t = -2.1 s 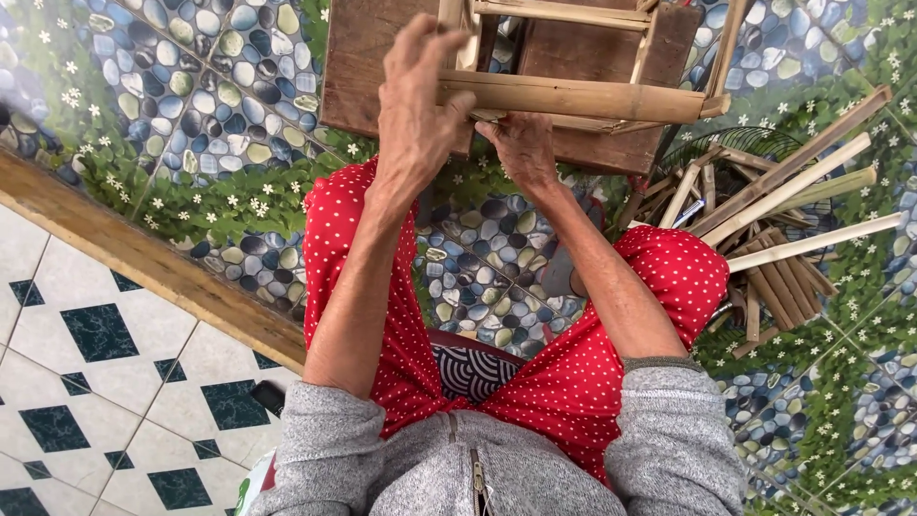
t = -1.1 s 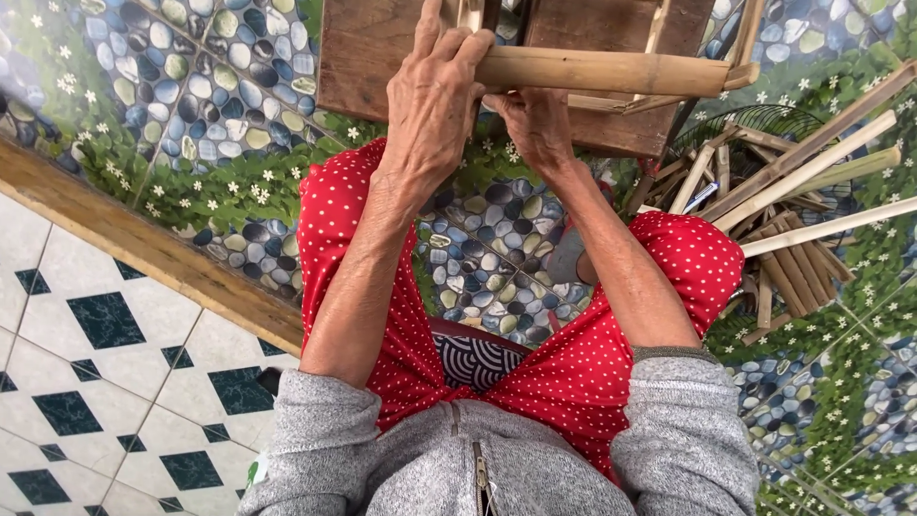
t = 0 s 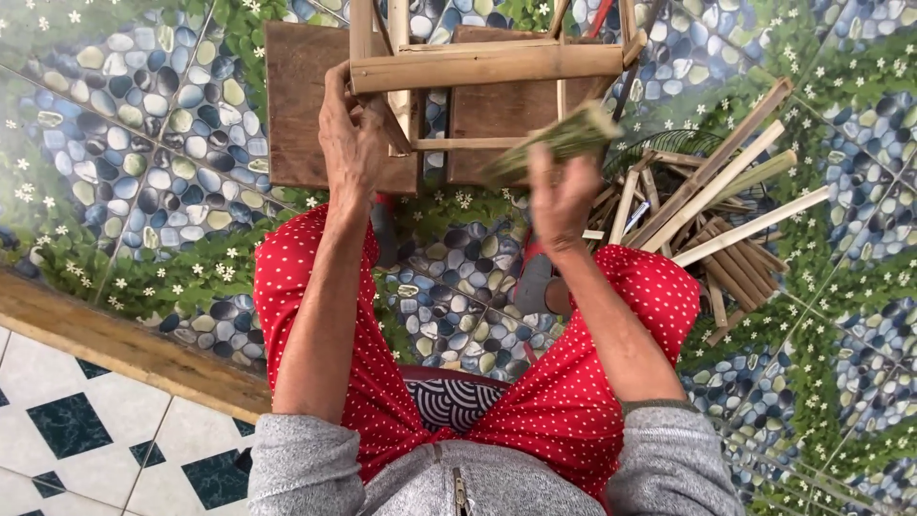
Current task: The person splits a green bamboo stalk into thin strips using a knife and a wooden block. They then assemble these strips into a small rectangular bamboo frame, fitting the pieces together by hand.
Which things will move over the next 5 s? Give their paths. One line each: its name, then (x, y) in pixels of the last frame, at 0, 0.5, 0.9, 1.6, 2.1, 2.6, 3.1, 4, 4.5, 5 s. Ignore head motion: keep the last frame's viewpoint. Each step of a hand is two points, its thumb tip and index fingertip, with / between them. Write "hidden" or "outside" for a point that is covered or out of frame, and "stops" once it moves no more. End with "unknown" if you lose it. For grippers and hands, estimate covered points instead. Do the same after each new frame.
rectangular bamboo frame: (494, 60) (500, 24) (519, 36) (498, 68) (495, 56) (500, 67) (492, 66) (488, 56) (496, 59) (499, 65)
green bamboo slat: (552, 145) (604, 84) (658, 48) (629, 50) (551, 83) (414, 78) (409, 74) (407, 67) stops
left hand: (369, 109)/(360, 68) (352, 46)/(349, 24) outside outside outside outside outside (394, 7)/(396, 6) (397, 6)/(398, 16) (395, 10)/(398, 14)
right hand: (537, 146)/(547, 137) (609, 69)/(599, 51) (665, 41)/(657, 31) (646, 25)/(632, 32) (557, 29)/(536, 47) (401, 31)/(401, 19) (399, 30)/(396, 19) (408, 22)/(403, 13) (407, 25)/(404, 22) (394, 169)/(399, 123)

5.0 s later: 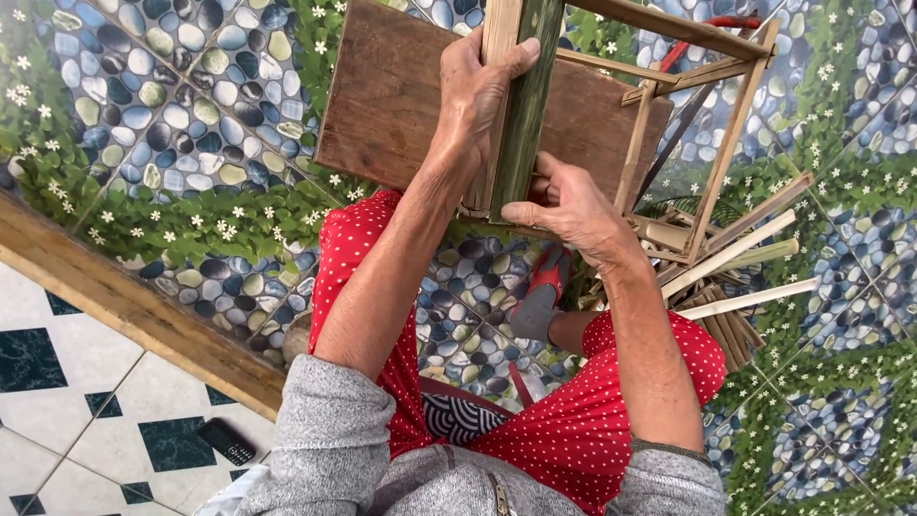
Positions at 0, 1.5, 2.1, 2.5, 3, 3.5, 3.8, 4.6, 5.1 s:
rectangular bamboo frame: (619, 126) (619, 126) (619, 128) (619, 127) (621, 124) (630, 115) (630, 119) (633, 108) (634, 109)
green bamboo slat: (526, 100) (530, 113) (530, 114) (528, 111) (528, 112) (536, 95) (539, 100) (551, 98) (550, 91)
left hand: (535, 44)/(528, 43) (538, 47)/(508, 68) (534, 43)/(519, 59) (534, 46)/(513, 61) (533, 47)/(517, 54) (549, 61)/(540, 56) (551, 64)/(542, 57) (552, 70)/(545, 60) (552, 65)/(540, 53)
right hand: (499, 208)/(499, 153) (507, 200)/(513, 162) (507, 196)/(513, 156) (506, 193)/(513, 156) (504, 192)/(511, 152) (509, 171)/(521, 132) (517, 189)/(533, 144) (536, 205)/(554, 143) (536, 175)/(558, 119)

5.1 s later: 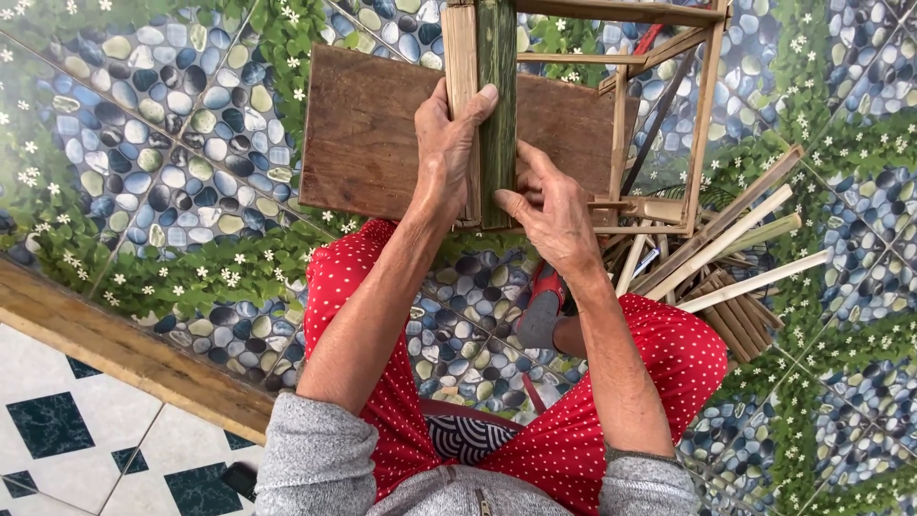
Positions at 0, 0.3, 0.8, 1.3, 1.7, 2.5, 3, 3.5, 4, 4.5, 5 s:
right hand: (496, 193)/(510, 136) (496, 189)/(506, 141) (502, 166)/(509, 140) (522, 148)/(529, 118) (498, 159)/(515, 111) (495, 175)/(526, 113) (482, 223)/(503, 135) (490, 225)/(505, 141) (493, 225)/(502, 155) (558, 201)/(572, 166) (535, 262)/(537, 241)

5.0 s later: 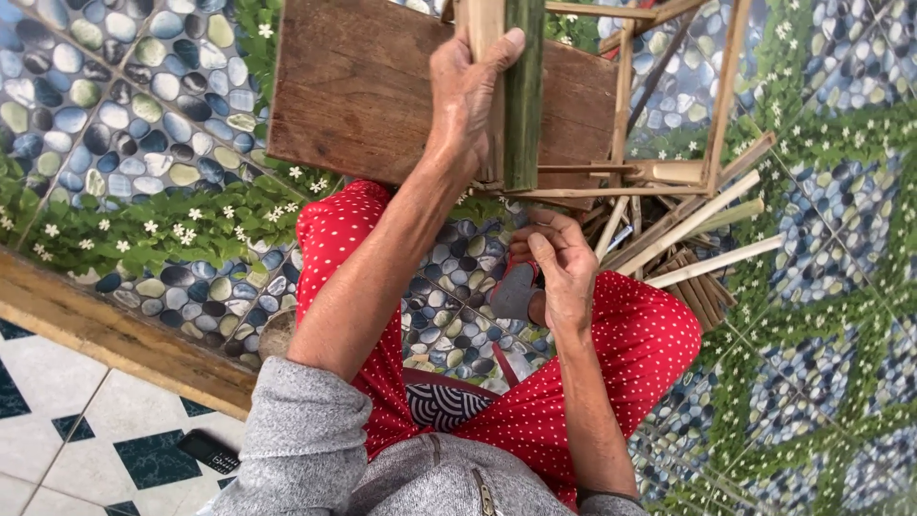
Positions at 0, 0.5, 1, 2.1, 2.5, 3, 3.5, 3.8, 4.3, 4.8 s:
rectangular bamboo frame: (602, 79) (598, 77) (602, 80) (601, 71) (557, 74) (518, 88) (522, 106) (520, 97) (524, 103) (534, 100)
green bamboo slat: (523, 77) (520, 78) (524, 83) (521, 56) (464, 68) (433, 98) (439, 114) (436, 109) (439, 100) (441, 94)
left hand: (517, 35)/(505, 24) (517, 33)/(510, 24) (518, 30)/(515, 27) (523, 30)/(503, 13) (462, 49)/(439, 24) (425, 72)/(407, 59) (427, 86)/(408, 72) (429, 84)/(409, 65) (436, 61)/(419, 48) (436, 35)/(418, 22)
right hand: (533, 235)/(534, 212) (524, 203)/(524, 185) (508, 198)/(516, 185) (639, 178)/(657, 175) (648, 157)/(645, 143) (610, 159)/(608, 151) (593, 170)/(601, 171) (581, 191)/(602, 200) (602, 179)/(597, 176) (549, 233)/(544, 227)

